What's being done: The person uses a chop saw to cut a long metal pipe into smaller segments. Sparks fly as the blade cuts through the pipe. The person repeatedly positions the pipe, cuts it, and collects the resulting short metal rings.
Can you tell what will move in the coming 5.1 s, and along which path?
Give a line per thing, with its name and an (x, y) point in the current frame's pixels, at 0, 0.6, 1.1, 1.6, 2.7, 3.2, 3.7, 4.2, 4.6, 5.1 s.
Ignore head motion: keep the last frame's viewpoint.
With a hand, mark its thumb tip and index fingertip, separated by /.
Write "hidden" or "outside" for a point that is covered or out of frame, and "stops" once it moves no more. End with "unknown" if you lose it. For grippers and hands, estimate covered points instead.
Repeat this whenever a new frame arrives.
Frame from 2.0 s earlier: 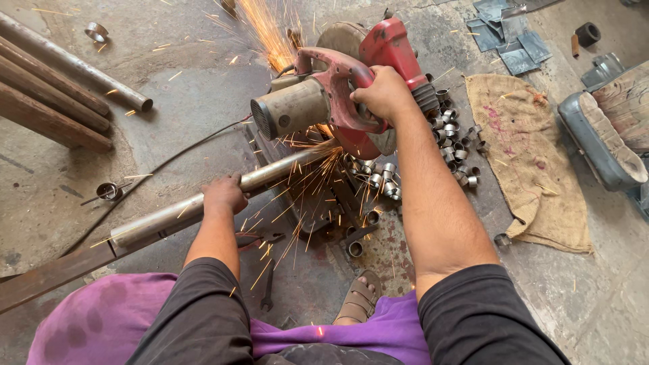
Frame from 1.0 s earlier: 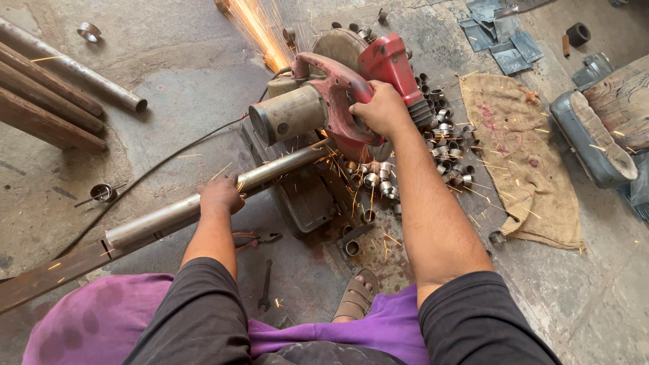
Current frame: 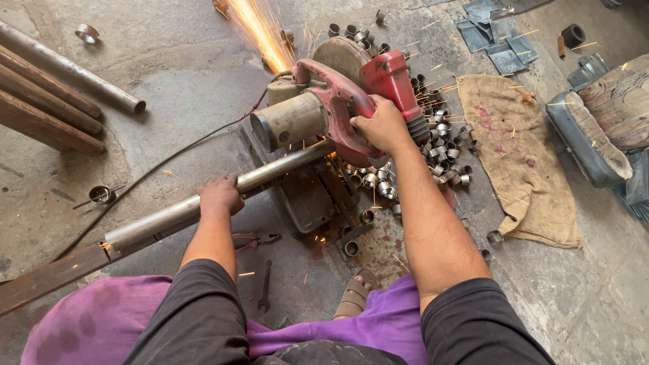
long shiny steel pipe: (220, 195) (219, 195) (219, 195) (220, 197) (213, 191) (234, 197) (222, 193) stops
red chop saw: (333, 115) (332, 118) (332, 119) (335, 122) (310, 72) (310, 72) (306, 74) (308, 79) (309, 85) (314, 92)
left hand: (244, 197)/(234, 182) (243, 197)/(234, 180) (243, 198)/(234, 181) (245, 198)/(236, 180) (235, 192)/(227, 169) (247, 207)/(249, 190) (242, 196)/(234, 181) stops
right hand: (353, 121)/(359, 107) (354, 128)/(358, 111) (355, 131)/(359, 114) (356, 134)/(361, 118) (316, 38)/(323, 39) (319, 40)/(325, 40) (317, 43)/(323, 41) (321, 54)/(327, 53) (328, 71)/(330, 68) (331, 84)/(334, 78)

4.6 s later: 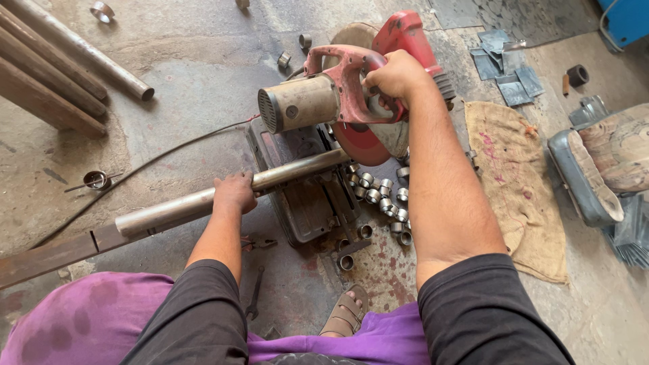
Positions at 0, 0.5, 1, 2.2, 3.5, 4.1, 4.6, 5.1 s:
red chop saw: (345, 97) (349, 105) (352, 107) (365, 120) (362, 129) (361, 131) stops
right hand: (367, 85)/(369, 82) (369, 99)/(372, 93) (370, 102)/(374, 95) (383, 127)/(384, 82) (376, 144)/(382, 100) (375, 145)/(386, 105) (375, 151)/(384, 110) (376, 156)/(386, 116)

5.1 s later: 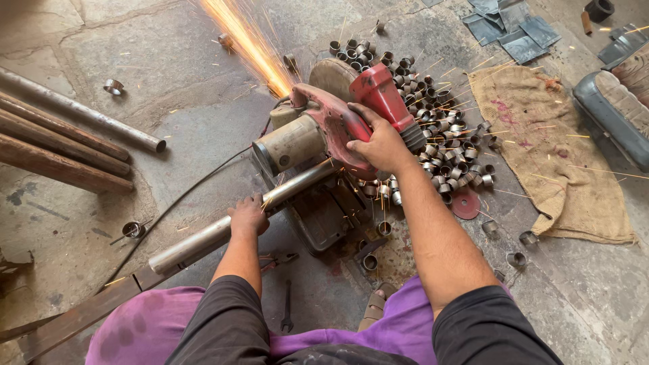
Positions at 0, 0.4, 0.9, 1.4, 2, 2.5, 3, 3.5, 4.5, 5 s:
long shiny steel pipe: (244, 215) (245, 214) (244, 215) (244, 215) (242, 216) (244, 211) (258, 206) (257, 204) (253, 205) (252, 206)
red chop saw: (331, 132) (332, 132) (332, 135) (332, 137) (335, 138) (325, 101) (318, 93) (318, 95) (315, 102) (320, 108)
right hand: (350, 146)/(350, 105) (352, 150)/(355, 108) (353, 157)/(359, 114) (354, 161)/(359, 118) (358, 168)/(362, 125) (331, 89)/(331, 51) (322, 72)/(320, 32) (322, 74)/(319, 36) (326, 92)/(326, 52) (332, 106)/(334, 68)

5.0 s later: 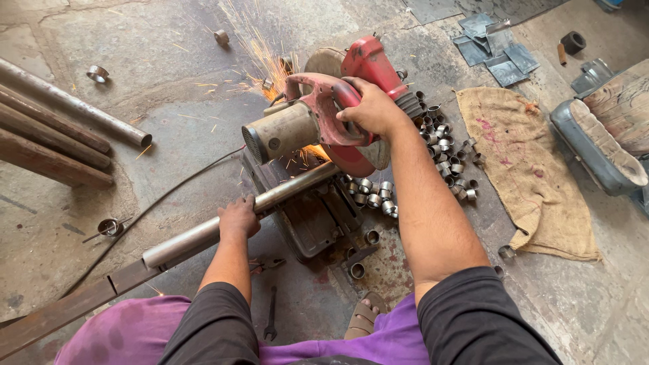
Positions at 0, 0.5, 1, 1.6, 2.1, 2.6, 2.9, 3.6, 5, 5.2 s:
red chop saw: (326, 120) (328, 119) (330, 121) (331, 124) (331, 127) (332, 130) (333, 131) (334, 136) stops
right hand: (339, 119)/(342, 81) (341, 118)/(344, 81) (343, 120)/(346, 83) (345, 126)/(348, 87) (347, 133)/(351, 93) (351, 140)/(355, 101) (351, 144)/(357, 104) (356, 156)/(357, 121) (358, 166)/(360, 133) (359, 167)/(362, 134)

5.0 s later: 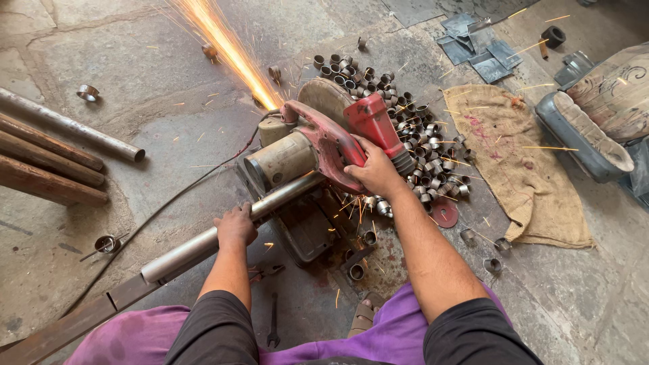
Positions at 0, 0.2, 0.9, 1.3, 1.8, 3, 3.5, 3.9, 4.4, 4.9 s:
long shiny steel pipe: (234, 225) (233, 224) (241, 218) (248, 212) (247, 207) stops
red chop saw: (321, 147) (322, 147) (320, 121) (310, 103) (307, 102) (310, 110) (315, 115) stops
left hand: (249, 226)/(248, 204) (250, 226)/(249, 205) (238, 229)/(235, 211) (246, 226)/(240, 209) stops
right hand: (345, 170)/(346, 138) (346, 172)/(347, 139) (335, 123)/(332, 107) (315, 81)/(312, 72) (311, 80)/(308, 70) (320, 101)/(317, 84) (327, 112)/(326, 94) stops

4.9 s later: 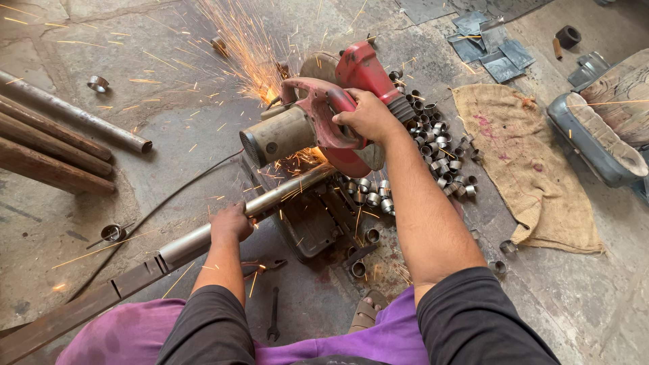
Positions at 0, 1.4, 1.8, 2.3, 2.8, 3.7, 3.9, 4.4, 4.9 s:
red chop saw: (323, 124) (327, 133) (328, 135) (329, 137) (329, 139) (327, 142) (326, 142) (329, 141) (319, 102)
right hand: (335, 121)/(334, 99) (342, 141)/(342, 112) (344, 145)/(343, 116) (346, 153)/(348, 123) (347, 157)/(350, 128) (348, 163)/(351, 134) (349, 164)/(351, 134) (349, 162)/(350, 132) (322, 78)/(321, 69)

